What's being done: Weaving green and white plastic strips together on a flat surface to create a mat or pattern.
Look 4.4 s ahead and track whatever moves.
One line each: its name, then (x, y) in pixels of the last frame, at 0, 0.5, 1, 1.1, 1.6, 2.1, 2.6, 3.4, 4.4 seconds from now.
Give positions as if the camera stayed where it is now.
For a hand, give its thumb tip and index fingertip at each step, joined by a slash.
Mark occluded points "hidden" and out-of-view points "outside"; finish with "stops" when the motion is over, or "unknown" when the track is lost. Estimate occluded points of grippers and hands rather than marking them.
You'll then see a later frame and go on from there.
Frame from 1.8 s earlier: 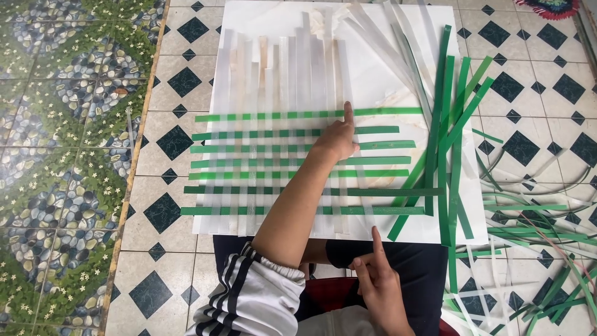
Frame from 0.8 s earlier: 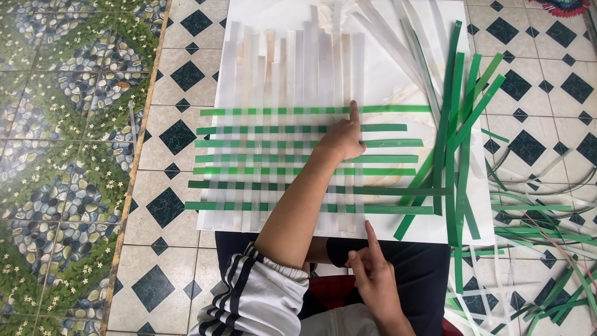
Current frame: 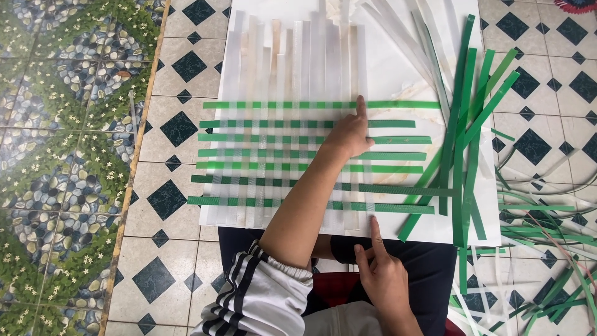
left hand: (372, 142)/(361, 96) (367, 141)/(363, 99) (367, 140)/(359, 101) (366, 140)/(363, 103) (371, 131)/(365, 108) (363, 168)/(353, 142) (364, 184)/(360, 147) (352, 170)/(352, 144) (370, 184)/(359, 149)
right hand: (358, 251)/(374, 219) (343, 255)/(363, 219) (339, 256)/(361, 220) (338, 258)/(361, 219) (341, 258)/(360, 219) (340, 257)/(360, 216) (337, 251)/(356, 210) (387, 225)/(423, 193) (460, 207)/(477, 201)

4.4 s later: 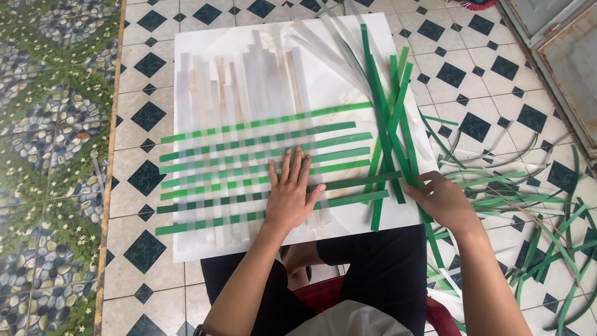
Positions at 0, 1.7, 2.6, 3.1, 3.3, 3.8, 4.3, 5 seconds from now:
long translucent white plastic strip: (410, 173) (478, 188) (396, 149) (325, 116) (328, 116) (316, 120) (321, 124) (356, 227)
left hand: (325, 187)/(309, 158) (324, 187)/(309, 159) (324, 186)/(310, 160) (322, 188)/(308, 159) (322, 187)/(309, 162) (322, 187)/(308, 162) (320, 186)/(308, 160) (298, 184)/(321, 191)
right hand: (405, 189)/(421, 181) (571, 274)/(560, 260) unknown

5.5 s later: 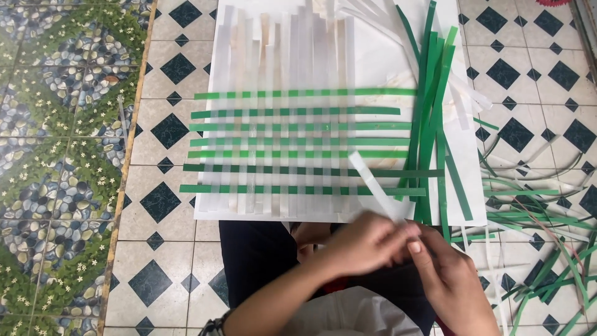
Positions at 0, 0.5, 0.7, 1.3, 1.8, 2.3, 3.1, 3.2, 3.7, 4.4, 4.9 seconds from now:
long translucent white plastic strip: (410, 233) (408, 244) (401, 242) (409, 266) (398, 251) (386, 236) (378, 232) (377, 232) (371, 228) (389, 274) (393, 268)
left hand: (411, 221)/(405, 248) (354, 176)/(355, 162) (361, 186)/(355, 164) (348, 176)/(354, 170) (347, 177)/(357, 175) (346, 178)/(351, 155) (357, 183)/(361, 170) (356, 182)/(361, 169) (357, 183)/(365, 166) (356, 180)/(366, 170) (351, 165)/(355, 153)
right hand: (417, 246)/(412, 224) (411, 260)/(412, 234) (404, 257)/(403, 232) (412, 279)/(410, 258) (395, 256)/(399, 236) (382, 242)/(384, 219) (371, 239)/(372, 204) (371, 239)/(371, 203) (367, 238)/(370, 202) (363, 229)/(374, 183) (369, 217)/(367, 173)

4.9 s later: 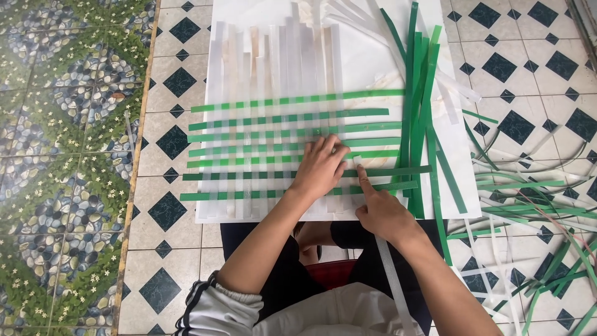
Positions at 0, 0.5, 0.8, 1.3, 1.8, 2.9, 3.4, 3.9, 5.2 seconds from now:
long translucent white plastic strip: (387, 261) (392, 261) (390, 260) (392, 279) (383, 269) (381, 279) (376, 278) stops
left hand: (343, 164)/(347, 153) (346, 156)/(350, 157) (345, 153)/(350, 154) (348, 162)/(347, 153) (348, 163)/(352, 151) (350, 161)/(352, 149) (351, 163)/(351, 146) (353, 164)/(353, 144) (353, 162)/(351, 136)
right hand: (362, 213)/(359, 171) (369, 209)/(367, 175) (366, 205)/(364, 172) (365, 208)/(370, 180) (369, 209)/(374, 201) (371, 230)/(372, 226) (363, 218)/(357, 223) (363, 214)/(356, 224) (365, 219)/(358, 233)

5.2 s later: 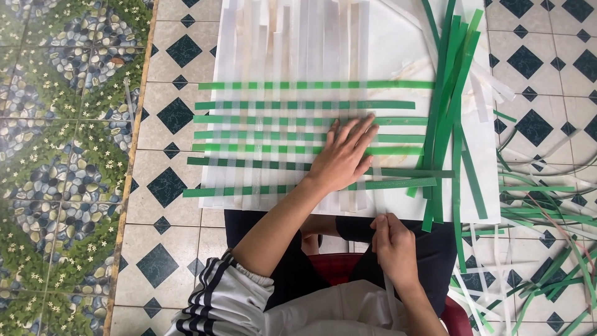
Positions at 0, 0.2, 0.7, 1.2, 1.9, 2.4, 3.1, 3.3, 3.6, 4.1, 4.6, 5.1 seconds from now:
long translucent white plastic strip: (388, 280) (388, 282) (390, 276) (390, 272) (387, 268) (386, 264) (386, 258) (385, 256) (386, 254) (391, 235) (388, 231) (384, 225)
left hand: (374, 156)/(375, 128) (373, 158)/(372, 121) (375, 156)/(370, 117) (385, 152)/(378, 107) (388, 142)/(373, 112) (383, 145)/(373, 116) (382, 149)/(371, 112) (383, 148)/(372, 114) (382, 145)/(372, 111) (380, 140)/(375, 106) (381, 111)/(370, 93) (364, 100)/(373, 90)
right hand: (382, 218)/(372, 231) (381, 218)/(372, 231) (383, 220)/(383, 228) (383, 224)/(382, 233) (382, 222)/(379, 228) (383, 221)/(375, 229) (381, 223)/(375, 230) (381, 222)/(374, 229) (382, 218)/(376, 226) (394, 237)/(381, 253) (392, 239)/(380, 259) (388, 238)/(376, 255)

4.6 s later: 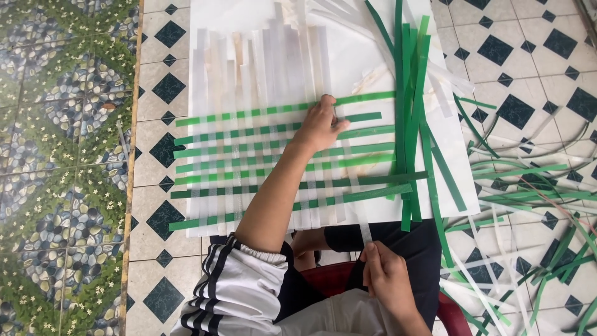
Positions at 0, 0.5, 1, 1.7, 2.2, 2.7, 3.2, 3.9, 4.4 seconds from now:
long translucent white plastic strip: (367, 237) (363, 233) (362, 231) (358, 221) (363, 224) (365, 218) (357, 202) (357, 185) (356, 161)
left hand: (346, 123)/(334, 107) (329, 115)/(336, 104) (336, 114)/(337, 102) (342, 115)/(334, 95) (348, 114)/(334, 97) (352, 124)/(334, 101) (347, 122)/(333, 103) (348, 120)/(333, 103) (344, 116)/(332, 103)
right hand: (370, 245)/(361, 266) (367, 244)/(359, 262) (367, 247)/(360, 263) (363, 237)/(354, 252) (368, 248)/(364, 268) (375, 268)/(369, 286) (368, 261)/(361, 283) (369, 259)/(365, 282) (375, 246)/(373, 270)

